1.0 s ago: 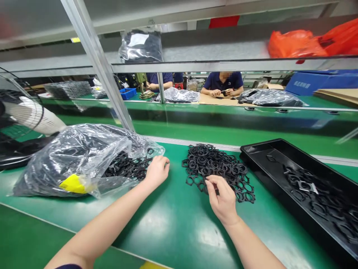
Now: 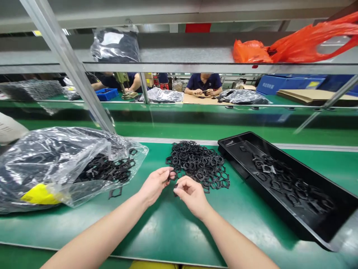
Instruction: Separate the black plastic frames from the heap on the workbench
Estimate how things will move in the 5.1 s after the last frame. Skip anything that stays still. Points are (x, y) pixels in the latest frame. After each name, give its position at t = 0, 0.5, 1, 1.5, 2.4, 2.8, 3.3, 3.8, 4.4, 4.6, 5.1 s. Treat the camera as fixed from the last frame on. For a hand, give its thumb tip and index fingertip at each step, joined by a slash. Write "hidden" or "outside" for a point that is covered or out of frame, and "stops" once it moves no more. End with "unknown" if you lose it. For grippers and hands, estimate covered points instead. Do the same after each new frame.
black plastic frame: (172, 176) (176, 182) stops
left hand: (172, 171)/(172, 170) (178, 180)/(180, 178) (174, 188)/(182, 179) (175, 186)/(181, 179) (174, 185)/(180, 180) stops
right hand: (176, 188)/(178, 193) (178, 184)/(179, 183) (180, 185)/(179, 186) (181, 185)/(177, 183) (181, 185)/(179, 187) (181, 186)/(180, 188) (180, 185)/(179, 187) (181, 184)/(177, 185) stops

